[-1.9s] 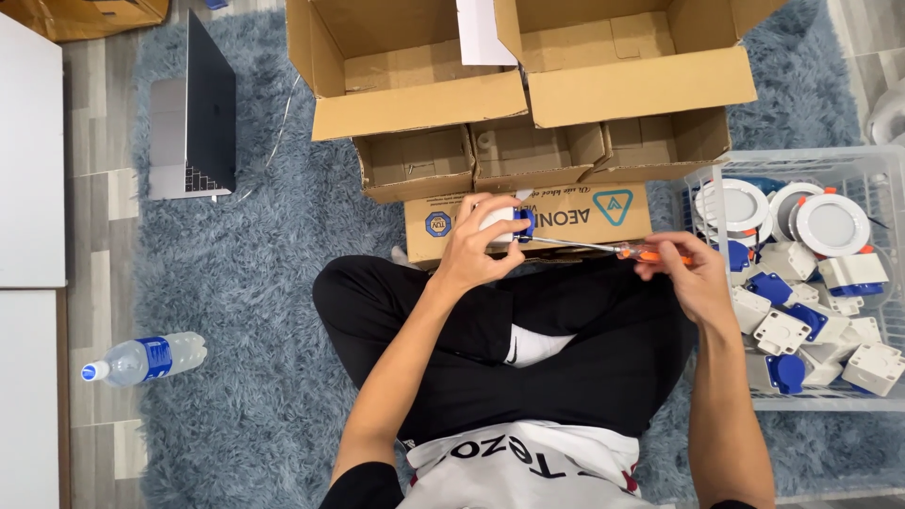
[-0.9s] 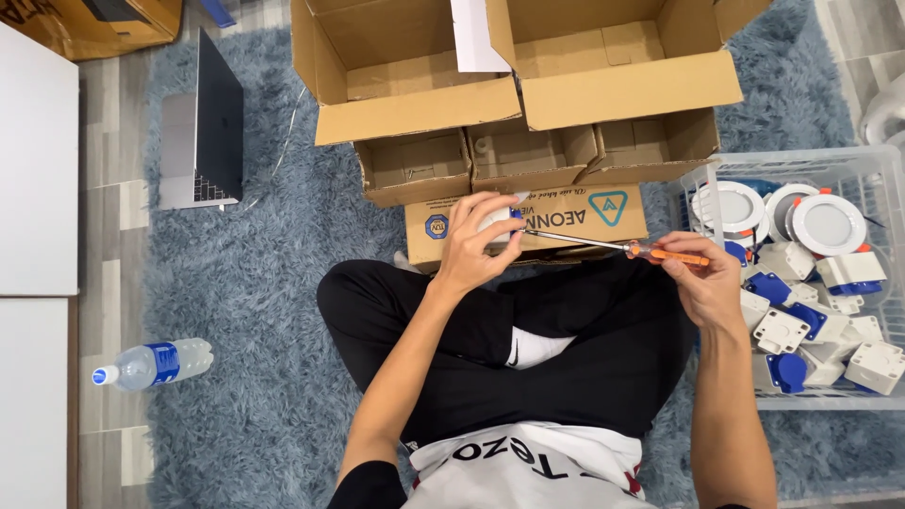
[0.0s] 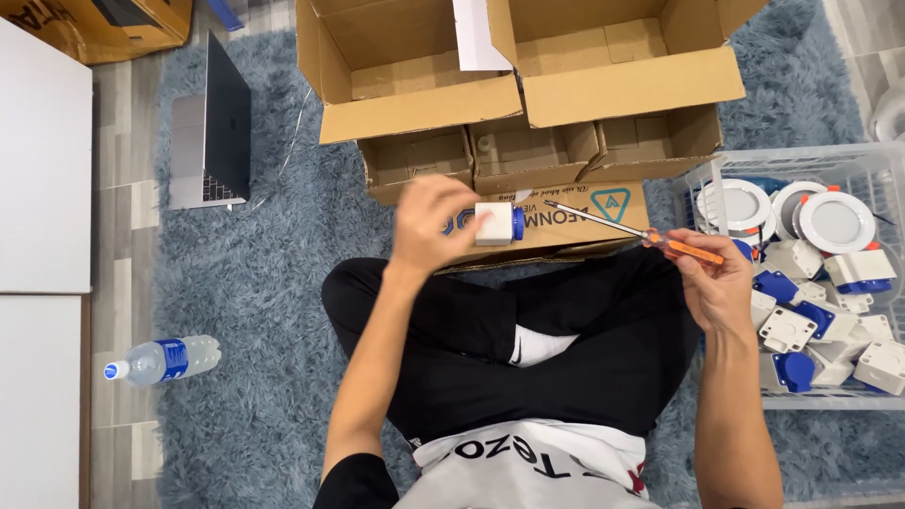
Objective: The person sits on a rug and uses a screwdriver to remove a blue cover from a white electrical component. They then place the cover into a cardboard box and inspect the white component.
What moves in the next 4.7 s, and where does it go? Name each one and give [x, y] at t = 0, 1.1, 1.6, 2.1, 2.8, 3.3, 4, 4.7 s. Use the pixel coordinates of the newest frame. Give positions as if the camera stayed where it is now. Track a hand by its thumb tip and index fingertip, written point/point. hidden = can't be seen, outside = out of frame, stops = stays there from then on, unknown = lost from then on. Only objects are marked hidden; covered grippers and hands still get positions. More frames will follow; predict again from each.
orange-handled screwdriver: [651, 238] [641, 243] [635, 243] [630, 245] stops
left hand: [487, 209]/[475, 201] [524, 245]/[518, 221] [523, 243]/[519, 222] stops
right hand: [681, 260]/[690, 243] [688, 247]/[690, 240] [681, 246]/[681, 239] [675, 247]/[675, 241] [666, 240]/[657, 243] [651, 269]/[658, 259] [650, 260]/[655, 241] [652, 251]/[656, 235]

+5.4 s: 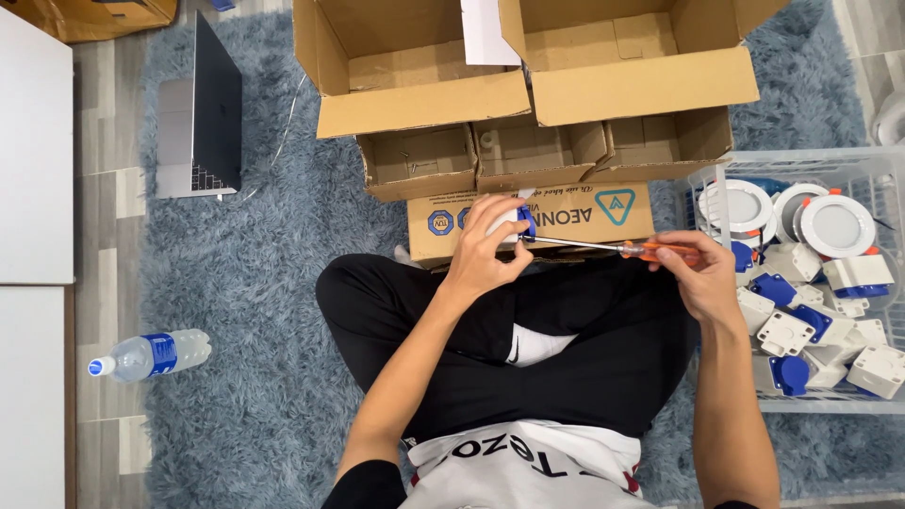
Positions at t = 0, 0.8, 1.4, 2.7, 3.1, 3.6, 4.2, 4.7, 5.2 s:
orange-handled screwdriver: [628, 249] [631, 248] [637, 249] [640, 280] [509, 383] [511, 426] stops
blue socket cover: [525, 223] [525, 225] [525, 224] [527, 225] [527, 221] [526, 225] [520, 227] [521, 228] [529, 265]
white socket housing: [503, 226] [504, 226] [504, 222] [501, 228] [505, 226] [509, 228] [516, 237] [523, 234] [524, 222]
left hand: [520, 241]/[529, 226] [520, 240]/[528, 232] [521, 238]/[526, 241] [462, 175]/[461, 172] [525, 234]/[512, 210] [525, 250]/[533, 199] [531, 249]/[532, 202] [534, 251]/[533, 209] [541, 298]/[522, 256]
right hand: [657, 251]/[660, 236] [656, 253]/[664, 235] [670, 246]/[667, 237] [674, 286]/[670, 277] [528, 378]/[524, 366] [525, 389]/[520, 378] [548, 283]/[544, 272] [558, 259]/[556, 249] [552, 245]/[542, 234]

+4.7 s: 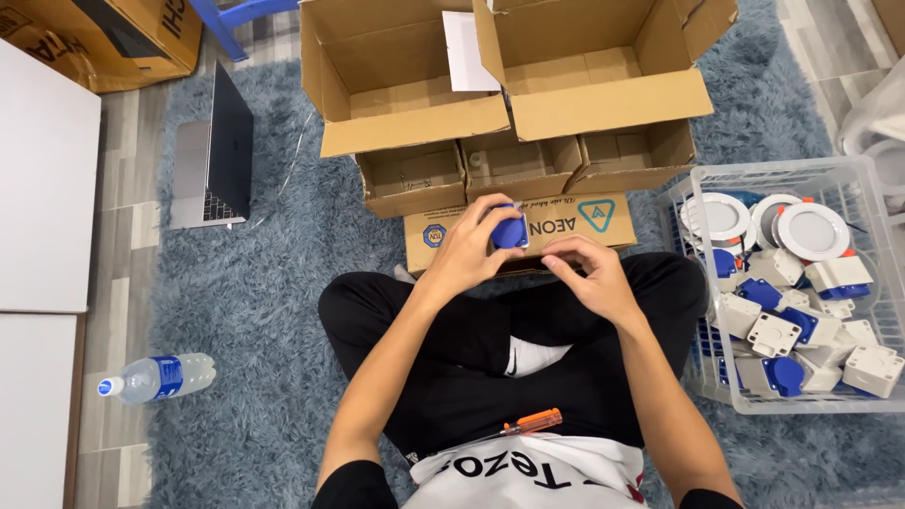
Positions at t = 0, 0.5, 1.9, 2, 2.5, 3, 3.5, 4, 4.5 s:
orange-handled screwdriver: [508, 430] [508, 430] [508, 430] [508, 430] [508, 430] [508, 430] [539, 374] [574, 313] [552, 294]
blue socket cover: [509, 232] [516, 260] [450, 264] [452, 265] [468, 273] [451, 265] [451, 268] [454, 277] [467, 284]
left hand: [523, 254]/[519, 215] [529, 292]/[509, 253] [467, 286]/[441, 259] [470, 286]/[441, 258] [486, 296]/[460, 263] [430, 272]/[449, 245] [425, 263]/[451, 244] [426, 268]/[458, 254] [444, 273]/[475, 263]
right hand: [546, 261]/[543, 251] [537, 243]/[527, 233] [650, 181]/[708, 136] [636, 185]/[697, 136] [626, 178]/[698, 127] [518, 399]/[518, 387] [507, 430]/[513, 427] [593, 331]/[569, 308] [583, 298]/[548, 292]

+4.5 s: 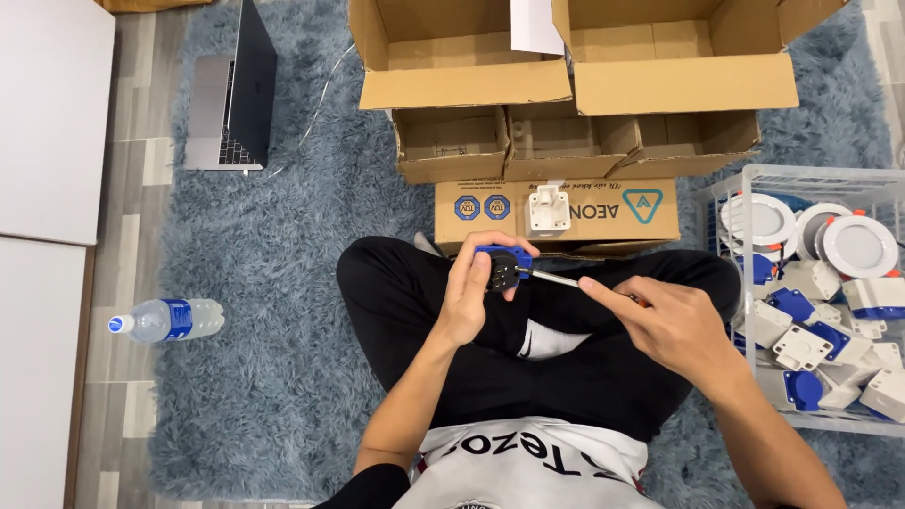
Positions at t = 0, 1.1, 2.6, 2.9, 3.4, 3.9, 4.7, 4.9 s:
orange-handled screwdriver: [591, 287] [585, 282] [576, 296] [578, 296] [578, 292] [577, 295] [609, 296] [608, 292]
blue socket cover: [503, 267] [508, 254] [517, 262] [514, 260] [510, 259] [515, 258] [483, 262] [492, 264]
left hand: [479, 252]/[511, 245] [503, 238]/[520, 237] [505, 242]/[526, 244] [500, 238]/[522, 240] [492, 236]/[515, 240] [496, 233]/[523, 237] [493, 275]/[489, 238] [508, 280]/[506, 243]
right hand: [621, 293]/[584, 284] [611, 290]/[574, 277] [586, 307]/[562, 288] [596, 309]/[567, 285] [597, 297]/[563, 281] [588, 301]/[556, 284] [607, 299]/[591, 279] [607, 297]/[592, 277]

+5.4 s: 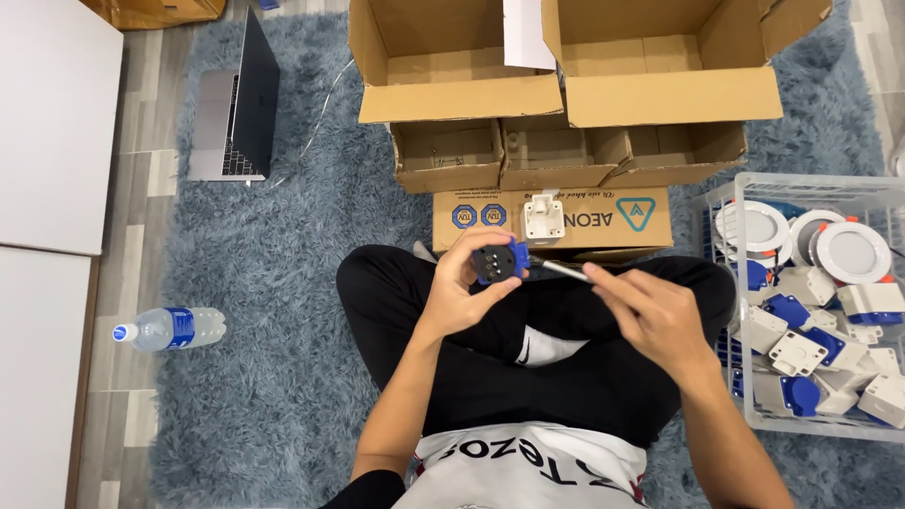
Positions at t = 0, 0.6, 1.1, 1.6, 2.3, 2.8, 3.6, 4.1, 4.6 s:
orange-handled screwdriver: [597, 280] [664, 224] [650, 219] stops
blue socket cover: [499, 262] [485, 247] [494, 253] [533, 270] [533, 281] [529, 283] [534, 271] [539, 263] [535, 269]
left hand: [525, 284]/[513, 242] [460, 243]/[493, 230] [472, 243]/[508, 229] [511, 253]/[545, 249] [505, 246]/[541, 280] [505, 262]/[543, 264] [552, 294]/[542, 236] [539, 280]/[535, 238] [533, 280]/[529, 231]
right hand: [600, 287]/[587, 269] [632, 217]/[623, 213] [618, 220]/[615, 203] [528, 290]/[538, 249] [576, 237]/[570, 274] [522, 305]/[538, 263] [558, 275]/[557, 248] [558, 282]/[558, 238] [550, 281]/[550, 251]

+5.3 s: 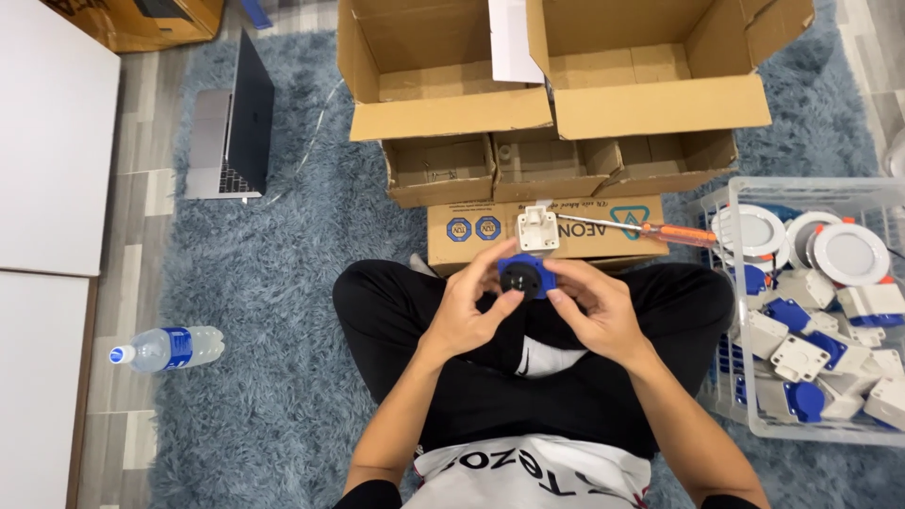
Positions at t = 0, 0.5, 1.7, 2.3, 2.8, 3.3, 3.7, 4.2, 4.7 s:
blue socket cover: [525, 277] [489, 253] hidden [468, 85] stops
white socket housing: [537, 230] [537, 230] [537, 230] [537, 226] [546, 252] [541, 281] [541, 285] [537, 284] [531, 275]
left hand: [521, 293]/[513, 238] [511, 277]/[473, 237] [464, 46]/[460, 30] [558, 248]/[512, 199] [555, 280]/[526, 232] [559, 309]/[537, 258] [554, 312]/[534, 260] [552, 310]/[534, 257] [521, 296]/[517, 235]
right hand: [551, 291]/[547, 260] [541, 306]/[537, 280] [519, 318]/[514, 312] [549, 297]/[540, 290] [589, 268]/[580, 247] [563, 298]/[570, 253] [577, 293]/[568, 256] [569, 297]/[573, 253] [542, 311]/[565, 254]

